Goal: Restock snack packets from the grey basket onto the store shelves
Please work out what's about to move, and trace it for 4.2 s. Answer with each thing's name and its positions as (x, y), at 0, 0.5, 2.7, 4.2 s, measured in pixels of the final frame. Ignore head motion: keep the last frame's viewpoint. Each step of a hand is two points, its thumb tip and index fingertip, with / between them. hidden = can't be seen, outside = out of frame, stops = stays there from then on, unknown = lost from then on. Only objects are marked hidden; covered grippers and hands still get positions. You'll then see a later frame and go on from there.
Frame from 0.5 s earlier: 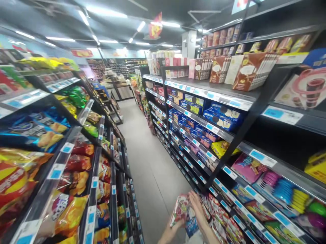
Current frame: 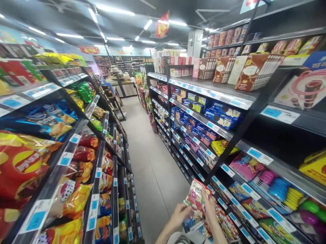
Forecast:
red and white gummy candy packet: (197, 197) (198, 204) (190, 202) (210, 241)
left hand: (192, 207)/(195, 209) (192, 214)/(196, 218) (193, 218)/(197, 202) outside/(204, 229)
right hand: (199, 192)/(201, 193) (202, 195)/(198, 196) (197, 197)/(191, 197) (209, 240)/(211, 236)

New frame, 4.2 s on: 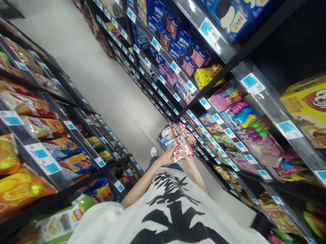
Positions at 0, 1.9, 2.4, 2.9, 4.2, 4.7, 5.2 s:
red and white gummy candy packet: hidden hidden hidden hidden hidden (181, 127) (202, 150)
left hand: (176, 160)/(178, 146) (152, 166)/(149, 170) (154, 162)/(152, 168) (155, 164)/(152, 169) (159, 172)/(157, 175) (163, 182)/(160, 181) (184, 161)/(180, 157)

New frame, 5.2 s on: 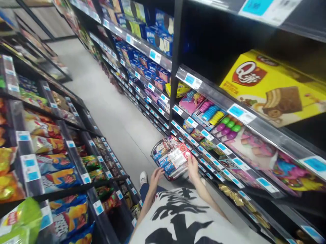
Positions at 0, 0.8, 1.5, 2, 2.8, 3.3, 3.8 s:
red and white gummy candy packet: (180, 155) (175, 173) (179, 167) (183, 163) (160, 165) (166, 162) (190, 165)
left hand: (161, 169)/(161, 168) (178, 175)/(182, 175) (174, 180)/(174, 172) (178, 180)/(174, 167) (162, 172)/(160, 162) (170, 173)/(165, 160) (188, 187)/(192, 180)
right hand: (188, 154)/(186, 155) (180, 176)/(178, 171) (190, 162)/(187, 168) (192, 161)/(189, 166) (189, 165)/(184, 170) (191, 162)/(184, 164) (196, 159)/(186, 156)

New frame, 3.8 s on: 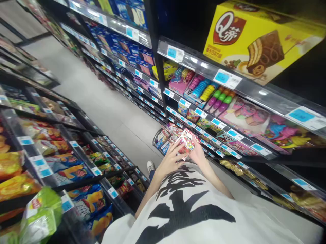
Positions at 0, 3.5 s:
left hand: (186, 161)/(189, 155) (151, 166)/(141, 168)

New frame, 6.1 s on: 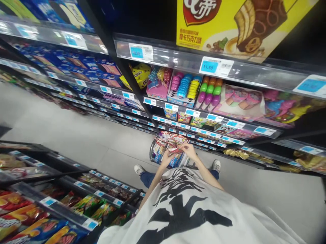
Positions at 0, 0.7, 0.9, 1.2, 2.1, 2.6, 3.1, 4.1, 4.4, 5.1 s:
red and white gummy candy packet: (176, 149) (172, 149) (173, 147) (172, 147) (164, 160) (162, 161) (159, 156) (164, 155) (165, 157) (165, 153)
left hand: (177, 154)/(175, 149) (165, 150)/(166, 149) (163, 147)/(163, 145) (163, 145)/(162, 144) (162, 148)/(162, 145) (158, 149)/(158, 146) (154, 148)/(152, 151) (160, 147)/(158, 145) (164, 148)/(163, 147) (170, 162)/(162, 148)
right hand: (181, 147)/(180, 148) (178, 145)/(178, 144) (179, 145)/(179, 146) (178, 147)/(182, 149) (167, 174)/(168, 170) (167, 172)/(168, 168) (167, 171)/(163, 174) (173, 160)/(177, 153) (171, 161)/(172, 154) (166, 161)/(167, 156)

